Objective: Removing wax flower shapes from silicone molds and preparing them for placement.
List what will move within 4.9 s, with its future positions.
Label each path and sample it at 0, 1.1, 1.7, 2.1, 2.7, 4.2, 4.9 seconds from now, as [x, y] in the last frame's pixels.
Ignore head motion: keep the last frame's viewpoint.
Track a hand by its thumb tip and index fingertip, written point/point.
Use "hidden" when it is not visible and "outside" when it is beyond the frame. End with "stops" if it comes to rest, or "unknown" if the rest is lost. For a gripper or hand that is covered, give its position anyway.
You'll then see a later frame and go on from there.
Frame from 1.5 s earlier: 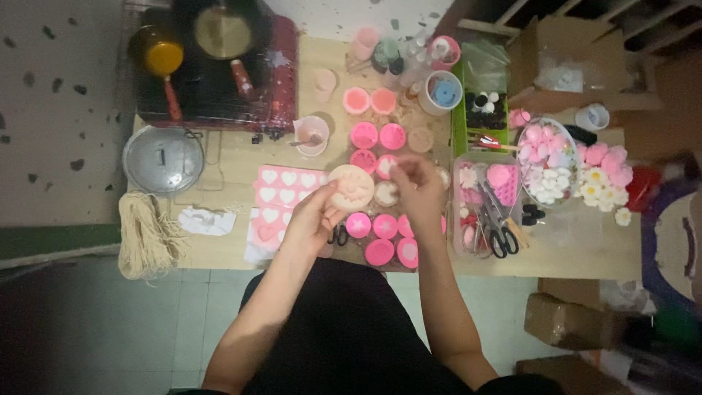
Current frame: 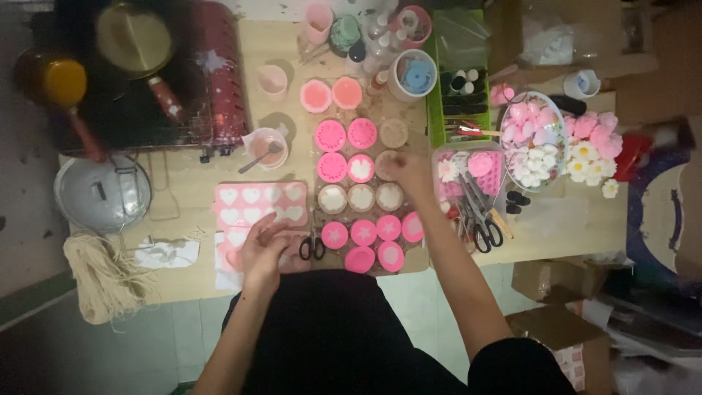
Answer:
empty beige silicone mold: [388, 166] hidden [366, 276] [366, 276] [366, 276] hidden hidden
round pink silicone mold: [361, 168] [355, 219] [314, 248] [310, 261] [313, 258] [319, 265] [314, 215]
white wax flower: [360, 169] [356, 222] [313, 248] [313, 265] [314, 263] [321, 269] [314, 219]
left hand: [286, 238]/[276, 215] [273, 277]/[254, 245] [306, 307]/[307, 279] [294, 330]/[309, 308] [301, 314]/[315, 296] [307, 333]/[322, 305] [304, 264]/[319, 235]
right hand: [388, 161]/[395, 159] [331, 268]/[355, 209] [324, 291]/[324, 286] [331, 315]/[324, 304] [326, 305]/[330, 298] [335, 285]/[332, 278] [327, 261]/[331, 249]

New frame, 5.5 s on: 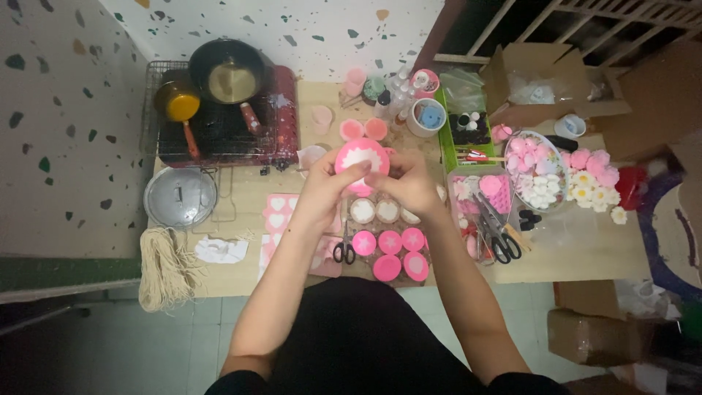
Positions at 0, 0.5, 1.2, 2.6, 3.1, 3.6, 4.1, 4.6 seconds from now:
round pink silicone mold: [362, 167] [361, 176] [367, 184] [371, 176] [373, 177] [381, 186] [377, 192] [381, 196]
white wax flower: [361, 163] [362, 177] [369, 185] [372, 177] [374, 179] [381, 183] [379, 189] [383, 194]
left hand: [363, 166]/[366, 150] [358, 166]/[370, 163] [366, 178]/[377, 169] [365, 163]/[376, 164] [370, 168]/[376, 166] [361, 165]/[367, 173] [357, 172]/[367, 176] [360, 170]/[373, 176]
right hand: [370, 180]/[372, 173] [378, 186]/[372, 188] [390, 186]/[377, 187] [377, 196]/[372, 198] [380, 197]/[377, 184] [365, 198]/[412, 148] [360, 205]/[411, 155] [366, 208]/[408, 169]

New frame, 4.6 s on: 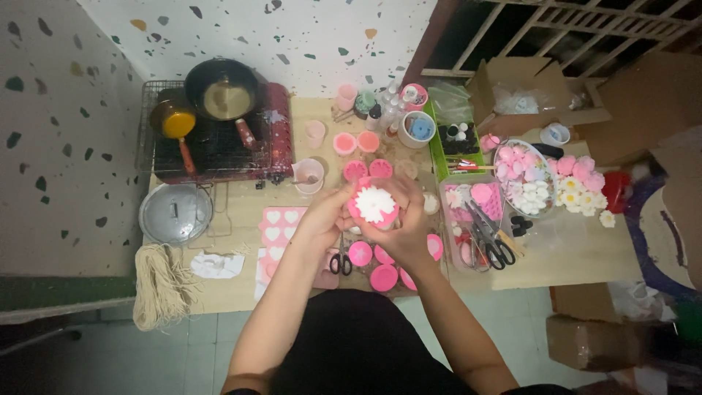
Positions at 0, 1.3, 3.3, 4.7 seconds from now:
round pink silicone mold: [373, 205] [384, 203] [315, 238] [138, 319]
white wax flower: [375, 203] [397, 205] [599, 191] hidden
left hand: [351, 181]/[365, 186] [370, 197]/[376, 198] [305, 240]/[309, 232] [119, 340]/[126, 334]
right hand: [358, 218]/[397, 178] [382, 213]/[436, 183] [675, 211]/[672, 208] [223, 234]/[220, 232]

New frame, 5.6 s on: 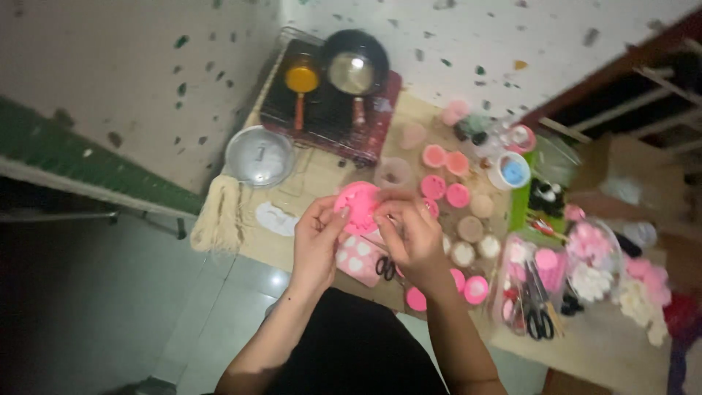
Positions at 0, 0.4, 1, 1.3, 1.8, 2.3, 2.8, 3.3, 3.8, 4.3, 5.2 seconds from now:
round pink silicone mold: [359, 207] [405, 234] [406, 253] [406, 250] [404, 254] [405, 252] [410, 252] [415, 253] [412, 276] [428, 268] [439, 268]
short wick string: [384, 216] [422, 242] [419, 250] [418, 254] [416, 261] [418, 260] [420, 259] hidden hidden hidden hidden
left hand: [345, 210]/[347, 199] [395, 234]/[396, 216] [403, 258]/[401, 237] [406, 260]/[404, 242] [399, 255]/[400, 239] [407, 260]/[407, 245] [407, 253]/[407, 242] [411, 255]/[413, 245] [414, 265]/[413, 263] [424, 260]/[414, 254] [434, 256]/[428, 261]
right hand: [378, 218]/[381, 210] [423, 245]/[425, 239] [421, 264]/[425, 258] [421, 268]/[421, 256] [415, 268]/[420, 257] [413, 272]/[420, 254] [418, 265]/[424, 258] [418, 269]/[427, 265] [420, 282]/[426, 278] [435, 276]/[435, 272] [444, 270]/[446, 268]

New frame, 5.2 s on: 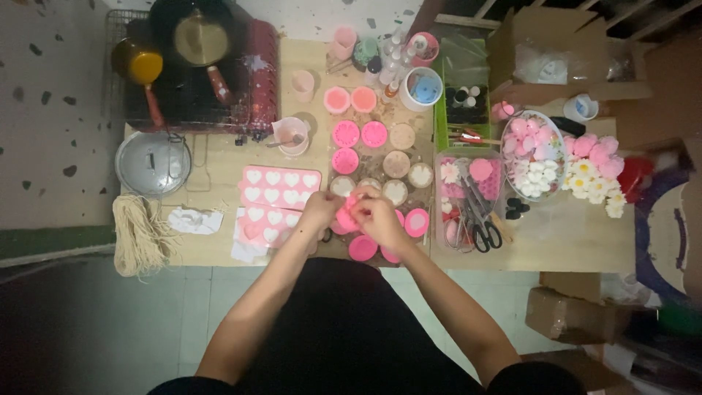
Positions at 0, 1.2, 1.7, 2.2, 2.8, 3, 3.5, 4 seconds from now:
round pink silicone mold: [350, 211] [370, 181] [369, 178] [364, 203] [368, 166] [372, 157] [367, 138] [370, 139]
left hand: [342, 201]/[341, 206] [361, 179]/[355, 179] [363, 183]/[358, 179] [358, 196]/[348, 195] [353, 178]/[352, 177] [352, 188]/[351, 183] [291, 229]/[292, 227] [288, 235]/[289, 234]
right hand: [353, 212]/[354, 209] [372, 196]/[375, 188] [372, 195]/[376, 191] [365, 212]/[366, 208] [377, 183]/[380, 176] [382, 166]/[383, 161] [374, 145]/[374, 141] [357, 156]/[370, 130]

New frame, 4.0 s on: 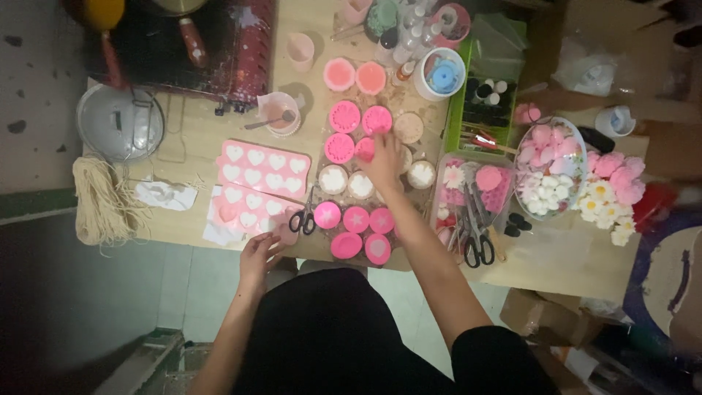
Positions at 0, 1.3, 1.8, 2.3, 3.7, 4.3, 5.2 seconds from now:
beige mold with white wax: [421, 174] [376, 198] [384, 176] [384, 158] [356, 167] [318, 128] [322, 161]
left hand: [269, 238]/[271, 234] [360, 205]/[365, 197] [392, 225]/[395, 211] [388, 211]/[398, 199] [344, 225]/[357, 209] [301, 186]/[290, 162] [284, 225]/[305, 207]
right hand: [356, 157]/[374, 131] [378, 248]/[367, 205] [409, 225]/[402, 229] [403, 231]/[398, 230] [361, 200]/[361, 207] [363, 164]/[363, 153] [318, 228]/[318, 228]

